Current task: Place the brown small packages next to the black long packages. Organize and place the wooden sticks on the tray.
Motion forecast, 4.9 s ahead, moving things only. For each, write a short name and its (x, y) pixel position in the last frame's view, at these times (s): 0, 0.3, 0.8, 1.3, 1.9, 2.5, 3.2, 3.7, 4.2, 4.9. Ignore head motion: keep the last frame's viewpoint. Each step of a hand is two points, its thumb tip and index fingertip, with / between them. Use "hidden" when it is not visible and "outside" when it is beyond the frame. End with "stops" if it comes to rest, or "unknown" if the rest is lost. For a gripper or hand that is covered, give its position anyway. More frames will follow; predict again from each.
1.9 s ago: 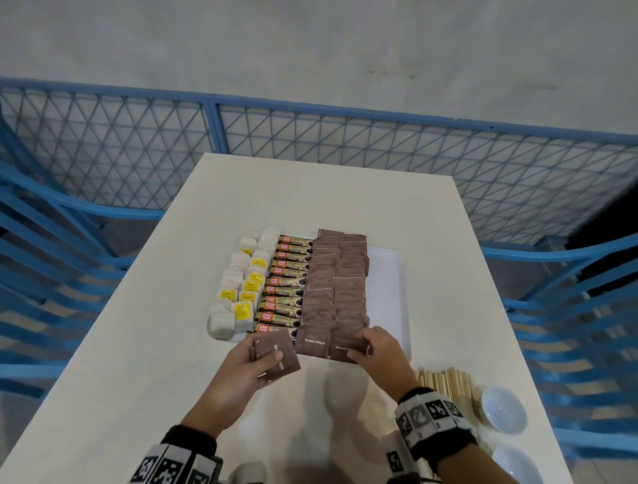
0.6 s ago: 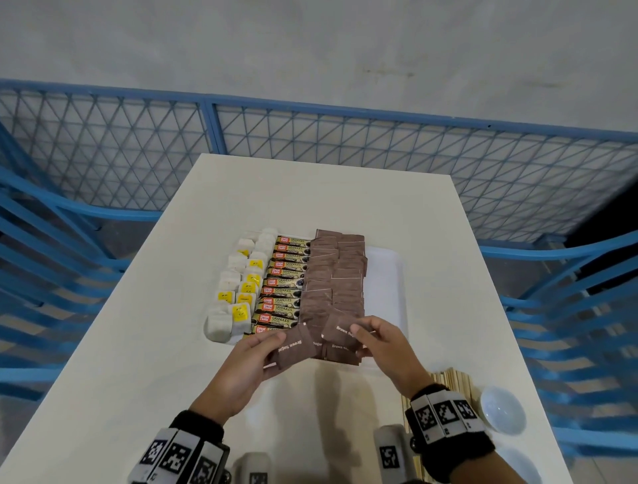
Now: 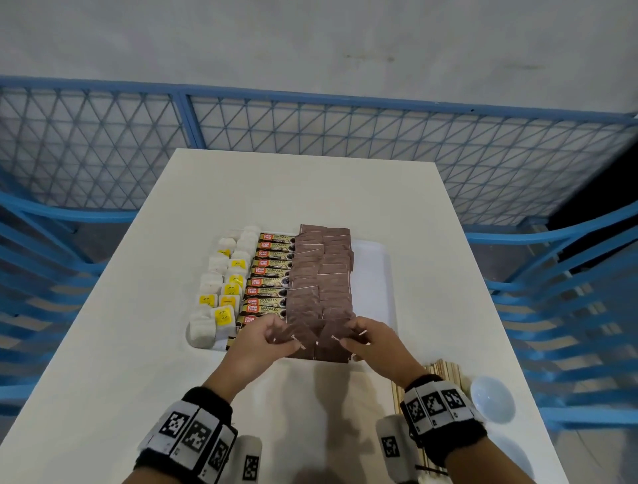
brown sugar packet: (337, 333) (330, 345) (329, 343) (328, 345) (330, 345) (339, 348) stops
bundle of wooden sticks: (439, 384) (439, 384) (439, 384) (439, 384) (439, 384) (439, 384) (418, 412) (418, 423) (411, 426) (404, 422)
left hand: (298, 345)/(287, 340) (297, 344)/(299, 330) (302, 348)/(300, 332) (299, 371)/(299, 342) (300, 371)/(300, 340) (329, 364)/(332, 359) (391, 415)/(390, 396) (409, 405)/(407, 409) (404, 396)/(395, 394) (391, 393)/(383, 382)
right hand: (342, 339)/(341, 336) (333, 346)/(333, 335) (332, 355)/(332, 331) (331, 354)/(327, 332) (333, 346)/(329, 329) (379, 372)/(377, 361) (424, 416)/(446, 403) (412, 410)/(413, 406) (406, 409)/(398, 410) (394, 407)/(386, 396)

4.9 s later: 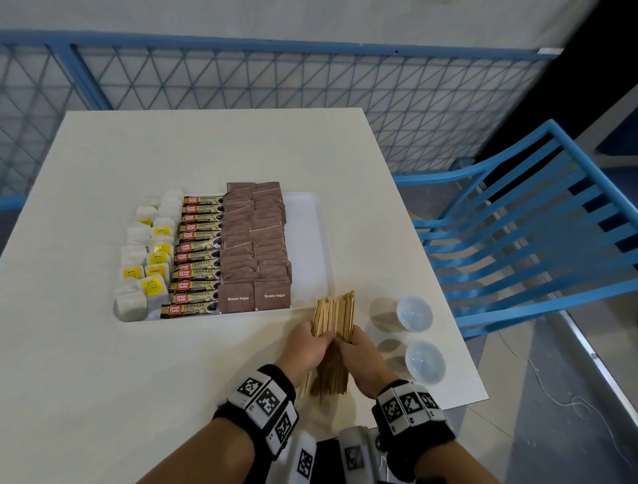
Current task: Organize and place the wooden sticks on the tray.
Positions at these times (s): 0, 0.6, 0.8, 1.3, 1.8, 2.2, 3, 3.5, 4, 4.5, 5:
bundle of wooden sticks: (332, 343) (306, 328) (297, 328) (270, 319) (257, 284) (252, 294) (237, 304) (228, 298) (250, 287) (238, 318) (218, 318)
single wooden stick: hidden hidden hidden (307, 387) (307, 387) (306, 357) (303, 302) (278, 317) hidden hidden hidden
left hand: (328, 326)/(323, 319) (311, 304)/(311, 299) (317, 299)/(309, 301) (284, 288)/(285, 285) (292, 271)/(277, 262) (286, 286)/(275, 277) (275, 287)/(259, 272) (268, 274)/(253, 256) (289, 280)/(279, 273) (281, 312)/(278, 306) (266, 315)/(266, 312)
right hand: (333, 338)/(327, 330) (312, 331)/(312, 308) (298, 333)/(308, 305) (286, 319)/(290, 285) (306, 285)/(271, 306) (315, 327)/(302, 321) (309, 303)/(310, 313) (283, 296)/(275, 305) (265, 285)/(239, 298) (287, 273)/(258, 289) (209, 312)/(213, 314)

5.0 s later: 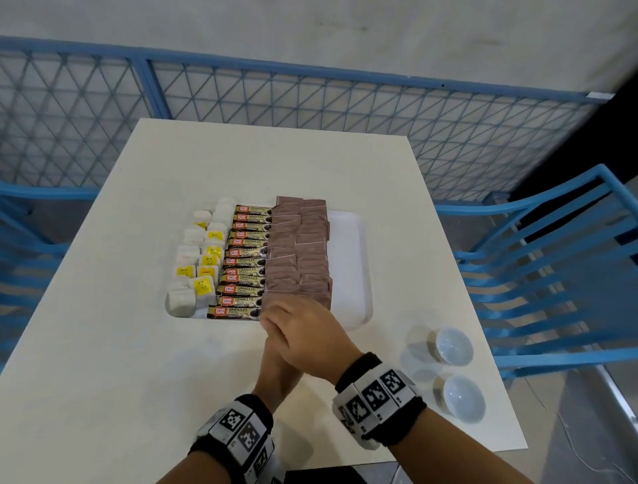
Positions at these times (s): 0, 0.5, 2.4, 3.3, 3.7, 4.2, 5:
bundle of wooden sticks: (289, 324) (274, 322) (278, 346) (293, 337) (299, 333) (358, 291) (349, 265)
left hand: (308, 328)/(307, 325) (289, 325)/(289, 321) (296, 337)/(299, 309) (288, 321)/(293, 308) (296, 294)/(300, 306) (358, 271)/(356, 278) (341, 258)/(347, 268)
right hand: (264, 318)/(263, 321) (298, 274)/(289, 271) (279, 353)/(289, 332) (268, 330)/(257, 334) (275, 332)/(274, 326) (337, 291)/(333, 290) (345, 263)/(340, 268)

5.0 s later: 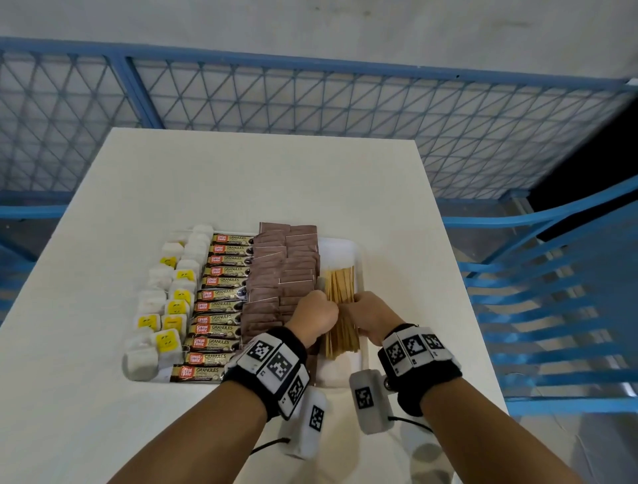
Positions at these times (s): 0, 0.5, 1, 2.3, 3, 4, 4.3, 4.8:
bundle of wooden sticks: (341, 311) (341, 312) (280, 214) stops
white tray of packets: (251, 306) (251, 306) (251, 306) (228, 276) (206, 220) (202, 213) stops
left hand: (331, 304)/(339, 314) (329, 307)/(337, 317) (240, 319)/(248, 302) (140, 348)/(123, 324) (127, 278)/(113, 260) (217, 301)/(218, 277) (377, 379)/(392, 363) (461, 444)/(492, 399)
right hand: (336, 309)/(331, 315) (347, 308)/(350, 323) (341, 339)/(359, 308) (300, 342)/(325, 281) (269, 274)/(293, 223) (312, 312)/(314, 298) (411, 410)/(412, 410) outside/(472, 464)

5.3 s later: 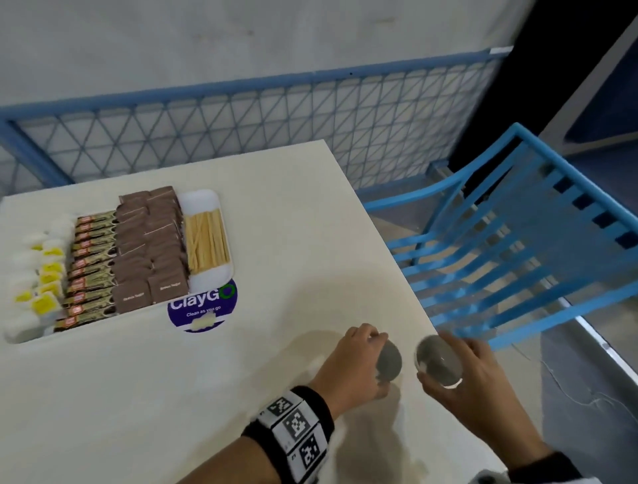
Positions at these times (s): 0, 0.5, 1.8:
small white cup: (385, 361) (265, 269) (249, 239)
small white cup: (439, 361) (296, 220) (239, 205)
left hand: (390, 377)/(386, 330) (277, 279)/(256, 243) (261, 249)/(235, 212)
right hand: (415, 386)/(432, 337) (288, 240)/(296, 200) (233, 219)/(239, 185)

